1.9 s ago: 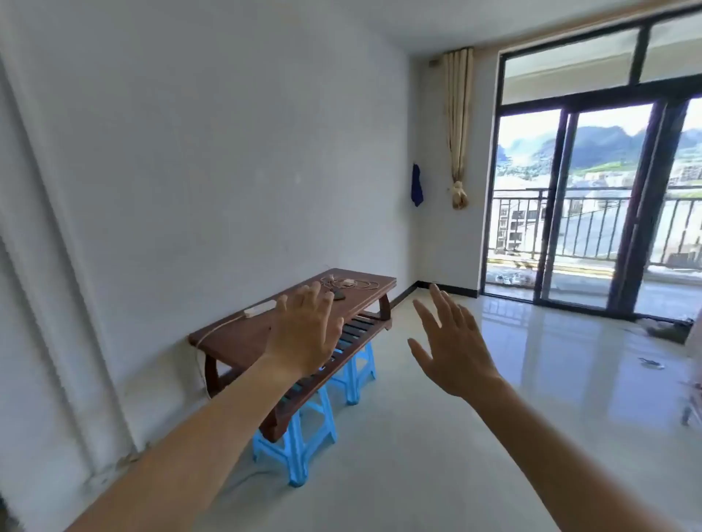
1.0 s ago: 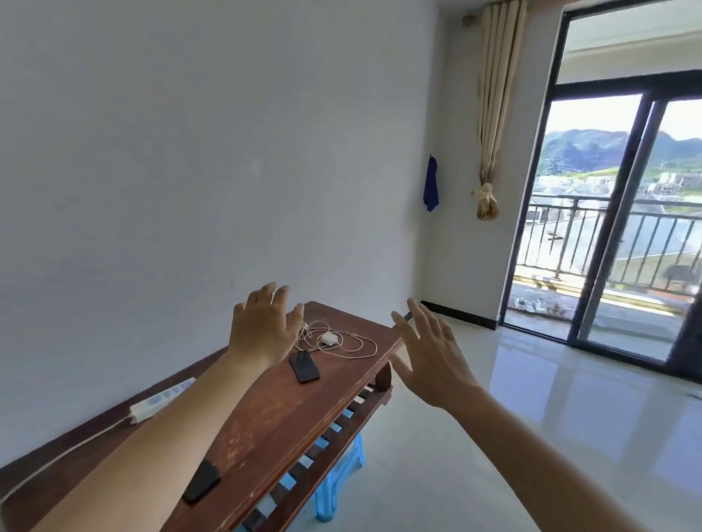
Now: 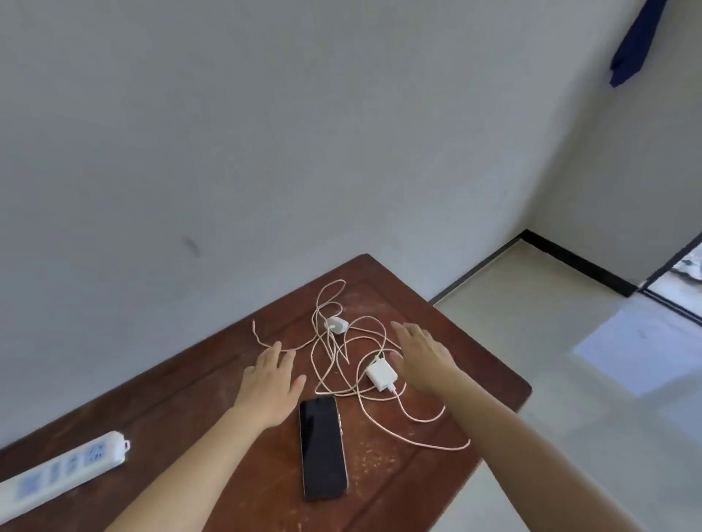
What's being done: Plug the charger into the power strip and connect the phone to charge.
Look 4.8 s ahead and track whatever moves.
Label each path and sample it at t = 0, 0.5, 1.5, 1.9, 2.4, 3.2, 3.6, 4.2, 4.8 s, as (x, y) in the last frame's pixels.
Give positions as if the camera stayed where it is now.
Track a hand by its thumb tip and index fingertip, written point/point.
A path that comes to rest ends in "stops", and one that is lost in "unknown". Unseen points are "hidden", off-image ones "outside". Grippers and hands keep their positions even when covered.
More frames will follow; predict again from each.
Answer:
small white charger with cable: (338, 325) (330, 327) (323, 411) (129, 418) outside (147, 379) (86, 476) (30, 495) outside
white power strip: (60, 475) (60, 475) (60, 475) (60, 475) (60, 475) (60, 475) (60, 475) (40, 483) (38, 483)
left hand: (303, 372)/(289, 347) (292, 408)/(282, 382) (247, 394)/(246, 400) outside outside outside outside outside outside
right hand: (393, 352)/(394, 320) (314, 326)/(332, 316) (312, 425)/(308, 403) (103, 465)/(83, 421) outside/(236, 514) (128, 402)/(151, 364) (68, 494)/(92, 455) (19, 515)/(38, 481) outside/(2, 495)

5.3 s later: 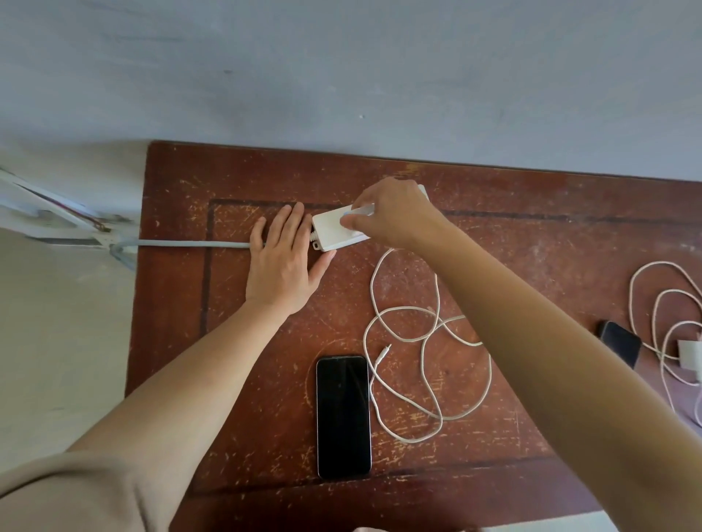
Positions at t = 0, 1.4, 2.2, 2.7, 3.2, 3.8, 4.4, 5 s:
small white charger with cable: (360, 217) (370, 236) (377, 241) (386, 269) (391, 283) (399, 293) (463, 471) (444, 505)
black phone: (343, 417) (343, 417) (347, 407) (350, 392) (359, 398) (327, 358) (320, 359) (326, 409)
white power strip: (353, 224) (541, 518) stops
left hand: (327, 247)/(302, 220) (318, 404)/(304, 370) (386, 430)/(309, 374) (380, 398)/(353, 376) (353, 389)/(351, 343) (266, 340)/(335, 293) (247, 333)/(341, 279) (217, 363)/(361, 334)
right hand: (344, 212)/(353, 208) (399, 441)/(393, 404) (494, 439)/(474, 413) (463, 465)/(441, 464) (436, 456)/(417, 480) (501, 442)/(485, 421) outside outside

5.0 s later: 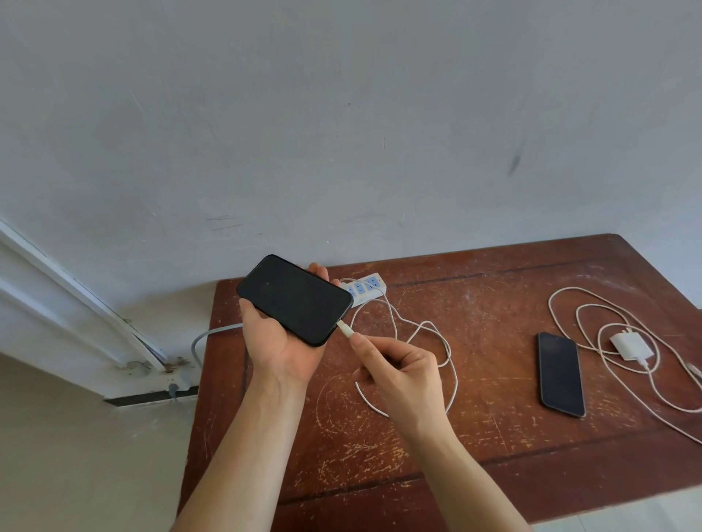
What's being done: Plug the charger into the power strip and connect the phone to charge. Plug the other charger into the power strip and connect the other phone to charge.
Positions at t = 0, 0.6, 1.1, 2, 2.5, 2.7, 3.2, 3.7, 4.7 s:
small white charger with cable: (346, 329) (348, 336) (375, 377) (339, 294) stops
black phone: (295, 299) (298, 295) (308, 296) (317, 308) (318, 315) (317, 322) (310, 374) (305, 393) (295, 387)
left hand: (258, 279)/(300, 264) (255, 277)/(304, 261) (267, 271)/(313, 261) (277, 279)/(324, 273) (279, 284)/(320, 285) (287, 304)/(320, 300) (292, 363)/(308, 367) (288, 377)/(292, 379) (394, 348)/(374, 329)
right hand: (356, 335)/(349, 341) (358, 337)/(351, 342) (373, 321)/(350, 337) (366, 332)/(347, 347) (364, 341)/(345, 351) (358, 348)/(345, 358) (341, 400)/(334, 410) (358, 425)/(357, 394) (488, 381)/(498, 353)

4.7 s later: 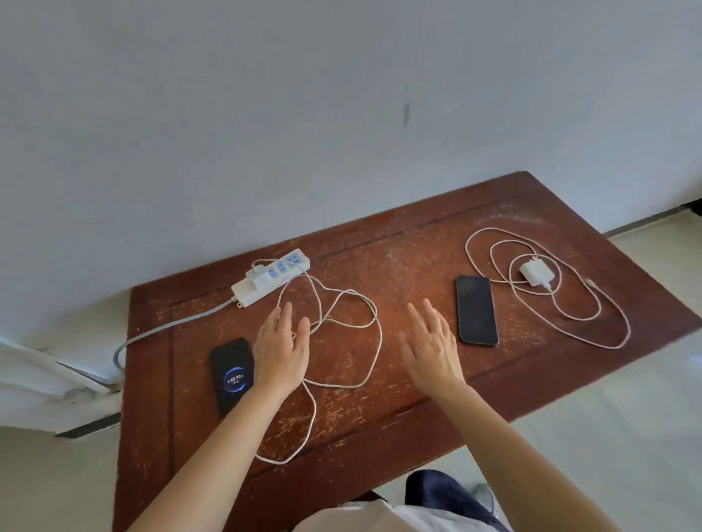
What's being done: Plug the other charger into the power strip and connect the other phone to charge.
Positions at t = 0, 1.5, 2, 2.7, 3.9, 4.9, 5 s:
larger white charger with cable: (536, 273) (552, 272) (469, 244) (348, 249) (317, 252) (291, 255) (291, 257)
left hand: (306, 318)/(289, 304) (499, 315)/(457, 304) (389, 315)/(358, 299) (320, 300)/(308, 273) (311, 299)/(307, 285) (284, 312)/(274, 280) (281, 312)/(272, 280)
right hand: (403, 331)/(411, 303) (544, 281)/(557, 272) (468, 264)/(474, 231) (354, 259)/(354, 232) (332, 254)/(314, 237) (302, 256)/(279, 251) (299, 257)/(278, 251)

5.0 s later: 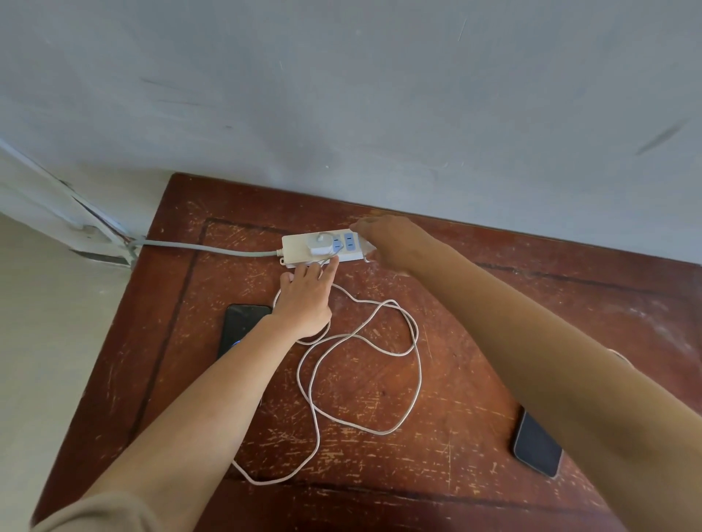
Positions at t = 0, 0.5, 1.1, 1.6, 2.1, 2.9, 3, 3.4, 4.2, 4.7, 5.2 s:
larger white charger with cable: (366, 243) (375, 245) (374, 247) (374, 247) (374, 247) (392, 257) (388, 256) (389, 257) (430, 288) (441, 301) (457, 311)
black phone with light rim: (539, 444) (539, 444) (539, 444) (539, 444) (604, 442) (598, 450) (589, 445) (625, 476) outside outside outside
left hand: (322, 298)/(330, 254) (321, 298)/(332, 254) (326, 298)/(333, 255) (439, 357)/(444, 331) (583, 446)/(539, 377) (567, 448)/(522, 377) (563, 437)/(513, 381) (576, 399)/(541, 388) (616, 360)/(677, 355) (645, 372)/(653, 350) (650, 372)/outside
right hand: (377, 251)/(355, 227) (386, 256)/(367, 225) (388, 267)/(378, 197) (536, 402)/(566, 374) (668, 484)/outside outside outside/(698, 426) (695, 452)/(650, 439) outside outside outside

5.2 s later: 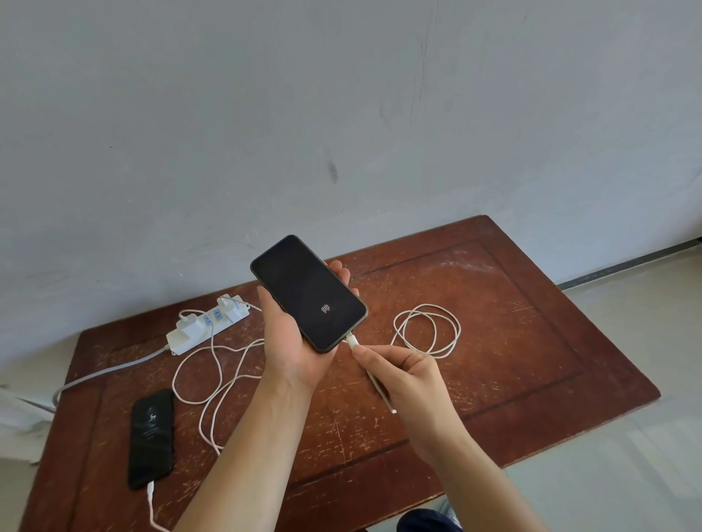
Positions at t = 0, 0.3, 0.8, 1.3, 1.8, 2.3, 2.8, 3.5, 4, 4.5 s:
black phone with light rim: (309, 293) (314, 289) (310, 282) (311, 288) (321, 300) (334, 305) (345, 312) (351, 319) (339, 373) (347, 392)
left hand: (272, 277)/(319, 263) (281, 267)/(328, 259) (272, 266)/(321, 253) (272, 270)/(324, 258) (282, 281)/(334, 273) (293, 281)/(339, 282) (303, 286)/(346, 288) (320, 309)/(354, 300) (318, 367)/(330, 364) (330, 387)/(338, 386)
right hand: (357, 346)/(346, 355) (364, 341)/(350, 353) (365, 341)/(352, 351) (365, 345)/(351, 356) (365, 354)/(356, 366) (386, 334)/(365, 348) (391, 344)/(375, 346) (396, 351)/(380, 350) (376, 435)/(393, 422) (421, 401)/(420, 399)

